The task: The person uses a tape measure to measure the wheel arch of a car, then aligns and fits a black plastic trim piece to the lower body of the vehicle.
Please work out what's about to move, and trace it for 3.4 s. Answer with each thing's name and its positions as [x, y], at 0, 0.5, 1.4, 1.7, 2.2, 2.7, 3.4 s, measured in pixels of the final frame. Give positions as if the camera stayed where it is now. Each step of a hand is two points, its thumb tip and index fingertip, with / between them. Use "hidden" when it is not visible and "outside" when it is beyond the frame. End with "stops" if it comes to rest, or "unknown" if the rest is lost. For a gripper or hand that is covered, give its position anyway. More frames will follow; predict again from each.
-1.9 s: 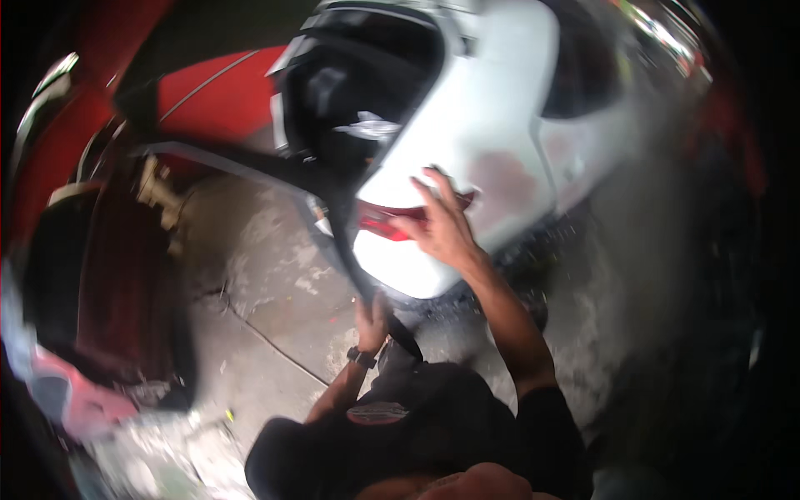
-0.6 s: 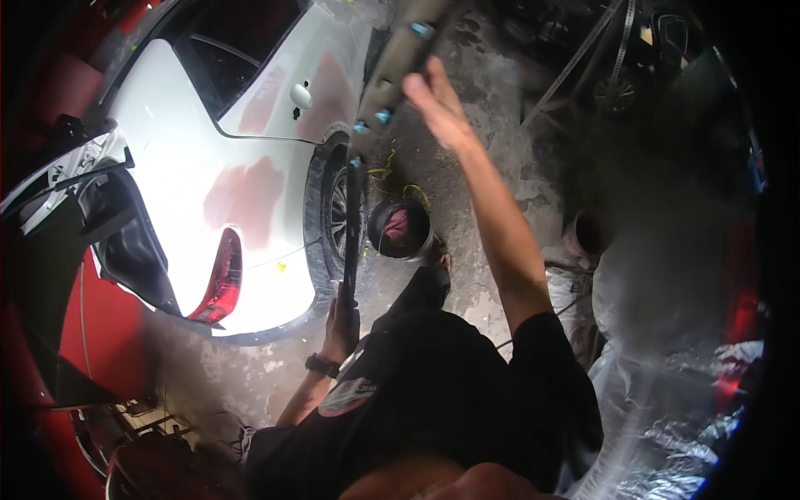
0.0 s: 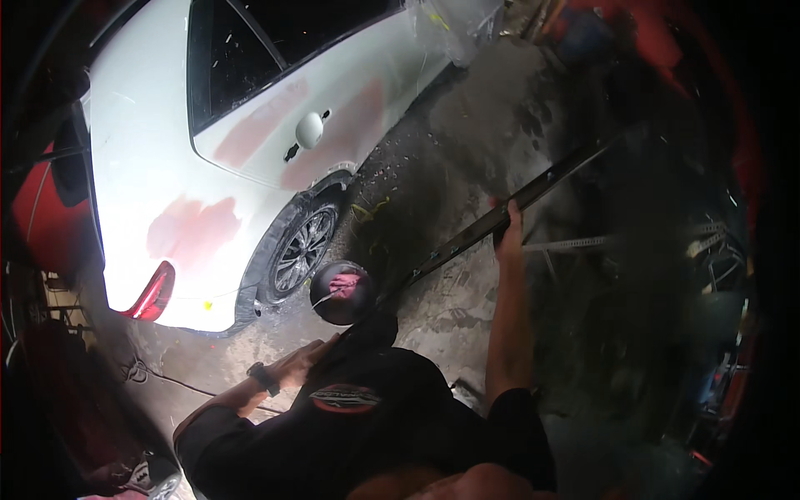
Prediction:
long curved black plastic trim piece: [410, 278] [399, 233] [405, 230] [376, 223] [364, 174] [357, 170] [357, 171]
left hand: [325, 370]/[338, 334] [313, 251]/[300, 229] [473, 251]/[472, 262] [402, 207]/[382, 209] [355, 176]/[346, 179] [344, 176]/[337, 183] [336, 171]/[329, 177]
right hand: [515, 201]/[507, 194] [493, 168]/[485, 178] [435, 153]/[434, 169] [421, 140]/[414, 155] [404, 126]/[397, 138] [395, 128]/[385, 135] [389, 128]/[383, 138]

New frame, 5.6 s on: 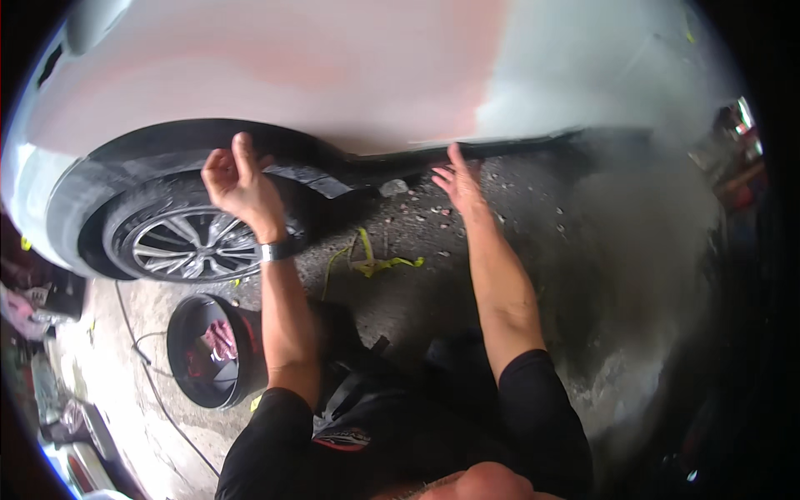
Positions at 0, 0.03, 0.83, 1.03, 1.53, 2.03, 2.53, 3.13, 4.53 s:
long curved black plastic trim piece: [350, 167] [354, 169] [358, 169] [357, 170] [358, 169] [351, 172] [335, 180] [317, 177] [323, 180]
left hand: [243, 137]/[229, 145] [241, 139]/[227, 147] [245, 139]/[229, 149] [252, 137]/[236, 148] [257, 134]/[241, 146] [276, 136]/[236, 148] [291, 127]/[241, 141] [278, 132]/[231, 148] [288, 132]/[238, 148]
right hand: [454, 148]/[482, 162] [454, 148]/[480, 163] [449, 146]/[484, 162] [430, 154]/[477, 164] [380, 163]/[447, 170] [366, 167]/[437, 171] [406, 146]/[445, 137] outside/[199, 457] [352, 311]/[321, 269]

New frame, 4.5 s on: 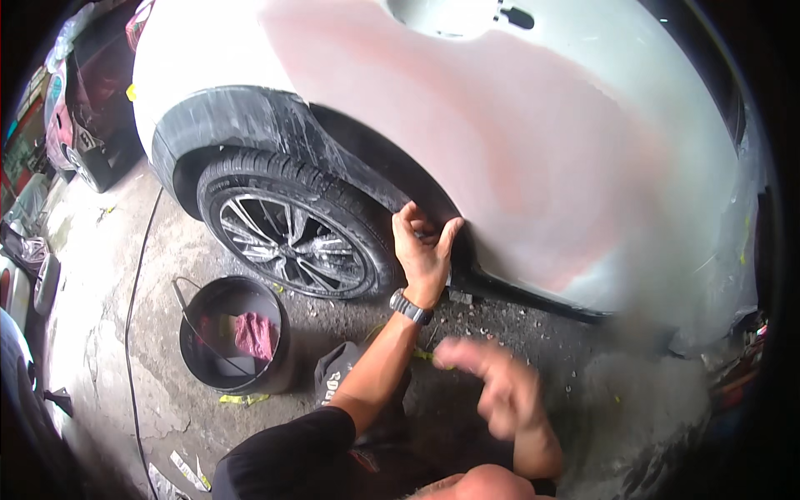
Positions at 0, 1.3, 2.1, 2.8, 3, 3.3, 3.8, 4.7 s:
long curved black plastic trim piece: [471, 276] [481, 283] [485, 286] [483, 280] [482, 281] [477, 283] [482, 278] [484, 279]
left hand: [467, 221]/[421, 203] [392, 182]/[348, 159] [369, 134]/[336, 123] [376, 140]/[339, 121] [381, 144]/[340, 121] [375, 146]/[337, 122] [370, 143]/[328, 121] [372, 147]/[327, 132]
right hand: [488, 393]/[466, 351] [552, 294]/[529, 288] [559, 298]/[533, 296] [563, 298]/[537, 306] [561, 300]/[536, 309] [556, 301]/[532, 310] [558, 296]/[536, 298] [510, 286]/[526, 285]

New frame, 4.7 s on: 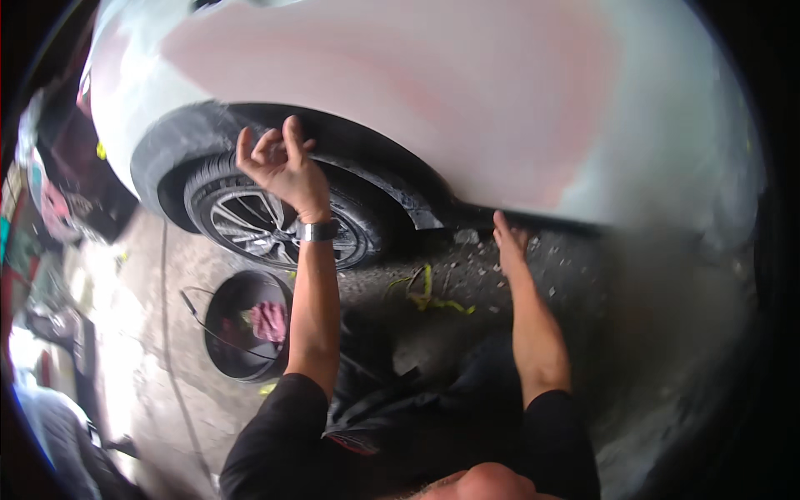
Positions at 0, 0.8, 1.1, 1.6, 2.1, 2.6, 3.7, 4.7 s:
left hand: [291, 124]/[250, 128] [368, 129]/[306, 125] [345, 123]/[306, 123] [333, 119]/[312, 122] [325, 122]/[306, 126] [355, 132]/[298, 126] [416, 162]/[359, 151] [436, 182]/[395, 171]
right hand: [496, 215]/[515, 210] [524, 211]/[532, 223] [526, 210]/[525, 219] [526, 207]/[523, 218] [510, 208]/[529, 220] [496, 215]/[525, 214] [489, 215]/[513, 217] [488, 216]/[520, 218]

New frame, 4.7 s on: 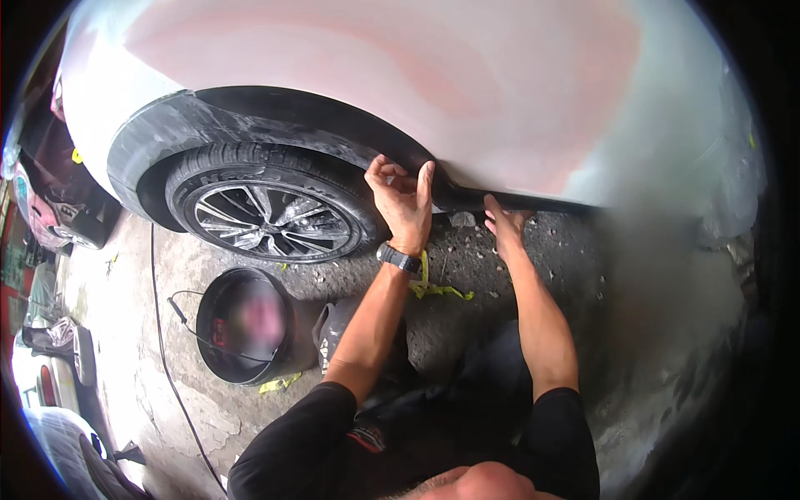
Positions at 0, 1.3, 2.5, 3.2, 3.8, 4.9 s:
long curved black plastic trim piece: [450, 197] [473, 195] [471, 195] [461, 196] [455, 196] [416, 202]
left hand: [434, 167]/[389, 156] [436, 162]/[364, 137] [406, 154]/[348, 105] [413, 160]/[328, 107] [406, 171]/[323, 112] [414, 172]/[344, 108]
right hand: [487, 200]/[518, 202] [509, 196]/[518, 206] [511, 195]/[526, 207] [502, 197]/[523, 205] [496, 198]/[530, 202] [480, 163]/[502, 135]

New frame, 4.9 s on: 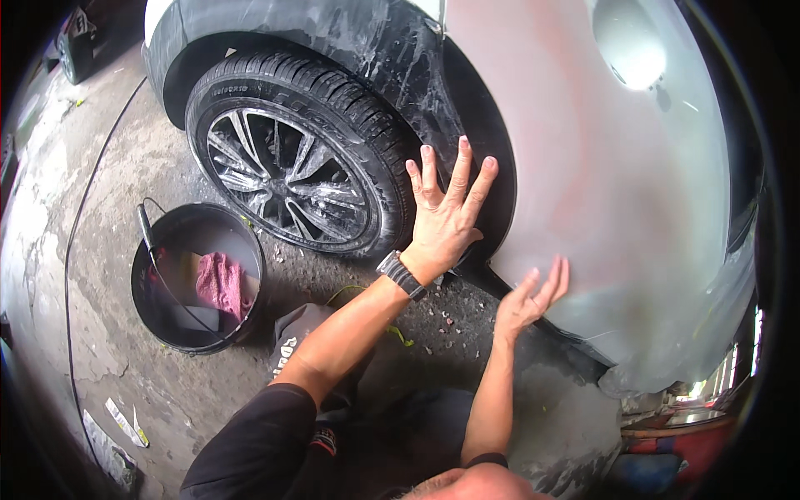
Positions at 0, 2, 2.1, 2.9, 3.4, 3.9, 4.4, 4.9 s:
long curved black plastic trim piece: [479, 269] [489, 277] [486, 280] [466, 269] [460, 269] [479, 265] [473, 265] [474, 270]
left hand: [475, 237]/[492, 162] [468, 200]/[499, 154] [460, 209]/[504, 157] [468, 192]/[502, 151] [473, 186]/[503, 148] [477, 230]/[484, 151] [469, 232]/[462, 144] [453, 226]/[450, 142]
right hand: [535, 268]/[557, 256] [501, 236]/[508, 244] [518, 218]/[518, 235] [524, 223]/[524, 235] [523, 230]/[524, 240] [495, 265]/[492, 273] [494, 281]/[472, 272] [492, 279]/[470, 273]

